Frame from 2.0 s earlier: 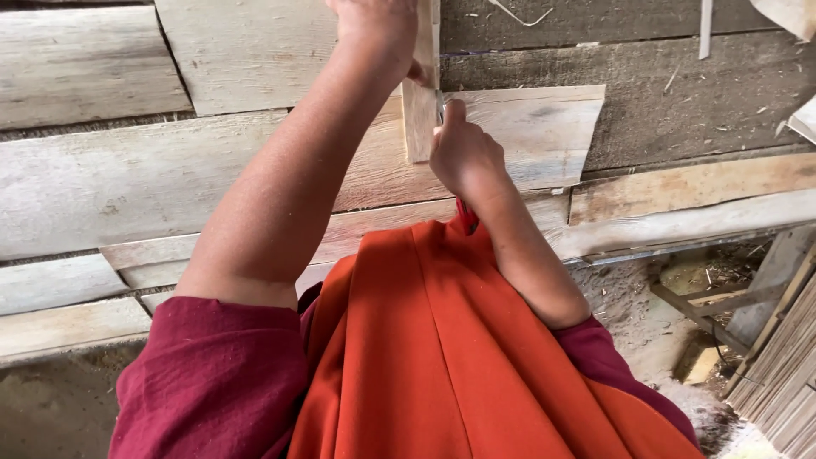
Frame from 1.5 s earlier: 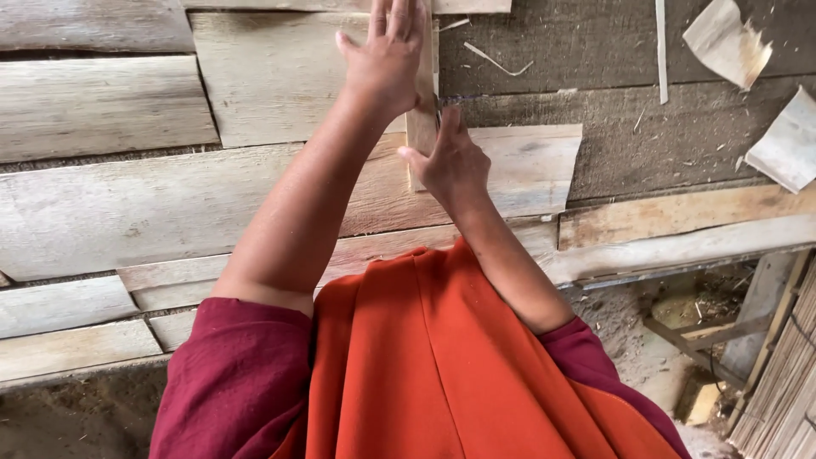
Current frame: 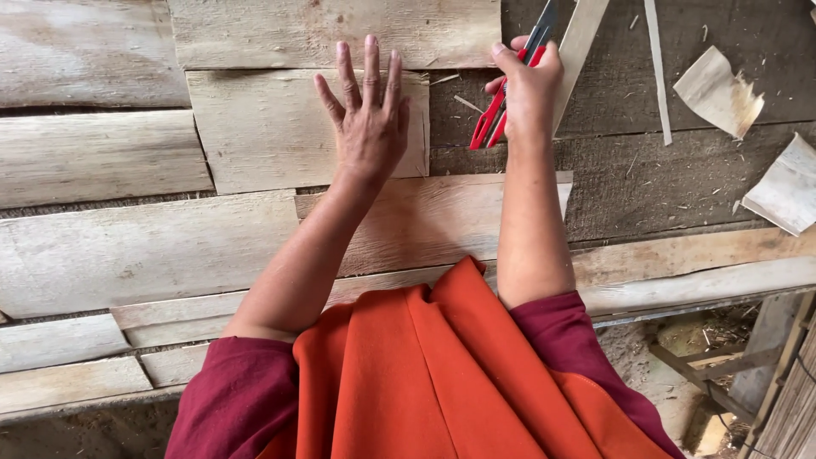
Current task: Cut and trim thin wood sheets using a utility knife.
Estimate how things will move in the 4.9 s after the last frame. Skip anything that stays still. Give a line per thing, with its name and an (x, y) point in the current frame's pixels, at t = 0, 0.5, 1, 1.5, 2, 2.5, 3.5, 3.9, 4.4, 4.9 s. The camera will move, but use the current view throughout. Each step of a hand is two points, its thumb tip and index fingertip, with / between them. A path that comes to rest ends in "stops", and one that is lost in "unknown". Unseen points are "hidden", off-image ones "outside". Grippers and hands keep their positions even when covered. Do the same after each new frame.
red utility knife: (514, 79) (584, 113) (527, 259) (507, 310) (652, 272) (706, 240) (622, 202) (627, 200) (641, 247) (631, 253)
long narrow veneer sheet: (334, 32) (477, 36) (320, 155) (394, 200) (458, 206) (496, 187) (511, 174) (504, 177) (505, 176) (486, 178)
left hand: (409, 98)/(397, 51) (456, 148)/(445, 111) (373, 220)/(388, 208) (469, 293)/(465, 271) (560, 256)/(551, 253) (595, 240)/(584, 226) (588, 192)/(605, 148) (595, 186)/(602, 144) (606, 192)/(600, 145) (604, 188)/(607, 143)
right hand: (496, 45)/(513, 47) (581, 74)/(597, 77) (505, 248)/(524, 225) (493, 285)/(500, 269) (618, 262)/(642, 260) (681, 226)/(698, 221) (621, 180)/(625, 167) (625, 178)/(626, 173) (638, 213)/(626, 202) (635, 237)/(625, 226)

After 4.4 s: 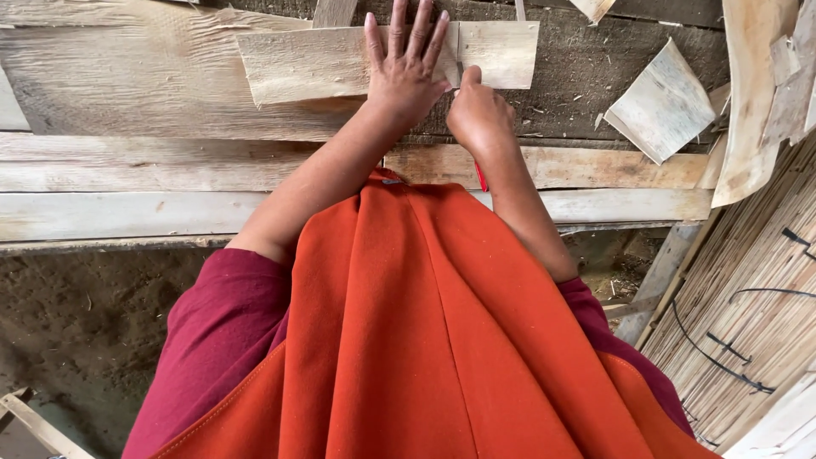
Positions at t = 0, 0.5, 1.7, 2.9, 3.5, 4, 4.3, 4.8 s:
red utility knife: (472, 143) (463, 150) (459, 144) (461, 136) (455, 144) (515, 126) (522, 103) (484, 132)
long narrow veneer sheet: (370, 61) (344, 61) (348, 66) (346, 61) (348, 61) (349, 60) (349, 61) (352, 67)
small square veneer offcut: (498, 54) (498, 54) (498, 54) (498, 54) (498, 54) (498, 54) (499, 52) (504, 72)
left hand: (451, 77)/(444, 13) (445, 70)/(446, 8) (468, 81)/(453, 9) (465, 83)/(450, 10) (465, 82)/(453, 9) (453, 78)/(454, 8) (448, 74)/(451, 6) (443, 80)/(455, 9)
right hand: (467, 99)/(463, 88) (466, 129)/(462, 119) (463, 110)/(464, 116) (460, 112)/(470, 105) (468, 120)/(462, 116) (513, 96)/(525, 101) (511, 83)/(533, 71) (485, 108)/(493, 94)

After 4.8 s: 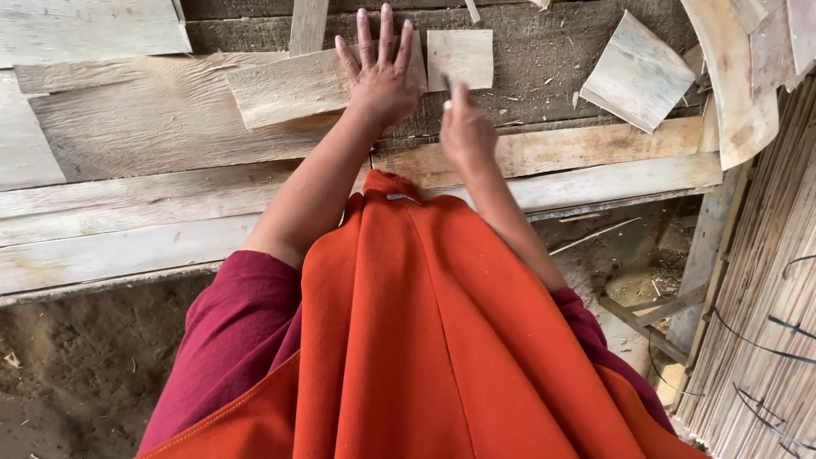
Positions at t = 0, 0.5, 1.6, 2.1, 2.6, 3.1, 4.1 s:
red utility knife: (459, 125) (440, 140) (456, 152) (458, 153) (410, 110) (246, 16) outside
long narrow veneer sheet: (325, 83) (325, 82) (324, 81) (317, 73) (303, 45) outside outside
left hand: (409, 81)/(408, 17) (429, 82)/(407, 18) (418, 82)/(406, 17) (429, 116)/(453, 90) (292, 104)/(274, 88) (103, 24)/(94, 13) outside
right hand: (455, 102)/(461, 89) (441, 117)/(440, 112) (448, 123)/(449, 124) (454, 89)/(446, 118) (382, 86)/(410, 80) outside outside

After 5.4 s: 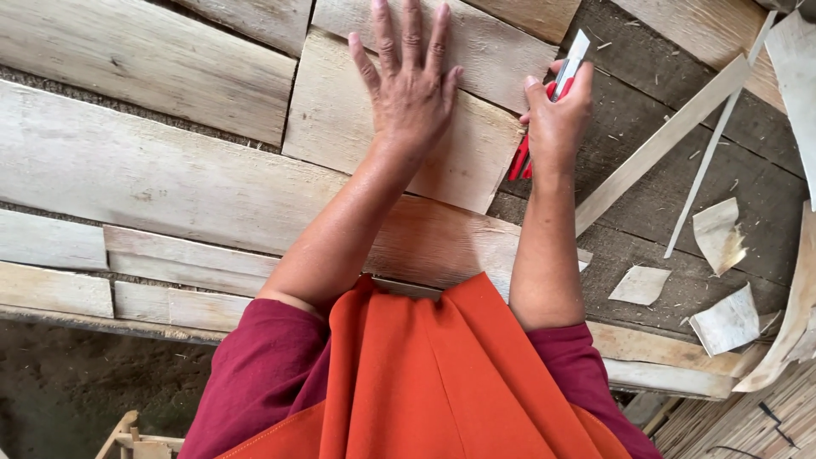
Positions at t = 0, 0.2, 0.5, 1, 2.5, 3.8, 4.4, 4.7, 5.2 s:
red utility knife: (549, 105) (551, 104) (555, 118) (532, 184) (568, 257) (627, 355) (648, 376) (660, 344) (674, 336)
long narrow veneer sheet: (446, 41) (452, 41) (456, 42) (493, 70) stops
wide pale veneer sheet: (402, 125) (402, 125) (402, 125) (402, 125) (424, 237) (499, 339) (539, 340) (532, 322) (534, 326)
left hand: (462, 67)/(443, 7) (462, 69)/(444, 8) (462, 69)/(442, 10) (482, 119)/(474, 61) (498, 207)/(488, 170) (601, 339)/(572, 324) (627, 347)/(598, 333) (621, 333)/(596, 319) (625, 335)/(595, 325)
right hand: (532, 77)/(553, 71) (532, 76)/(553, 70) (547, 90)/(559, 84) (510, 163)/(528, 156) (556, 244)/(572, 226) (610, 347)/(621, 367) (640, 358)/(639, 362) (644, 340)/(652, 333) (661, 334)/(663, 324)

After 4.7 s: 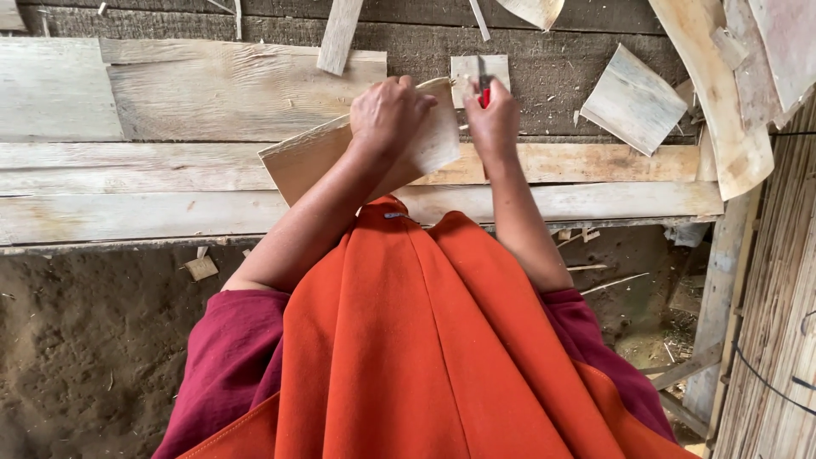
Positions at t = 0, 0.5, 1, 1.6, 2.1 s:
red utility knife: (485, 97) (495, 84) (448, 107) (316, 32) outside
wide pale veneer sheet: (362, 143) (357, 140) (319, 128) (205, 19) outside
left hand: (433, 100)/(405, 101) (427, 94)/(401, 102) (392, 76)/(365, 81) (230, 47)/outside (160, 6)/outside
right hand: (466, 101)/(468, 88) (482, 88)/(478, 76) (413, 87)/(419, 77) (289, 10)/(304, 4) outside

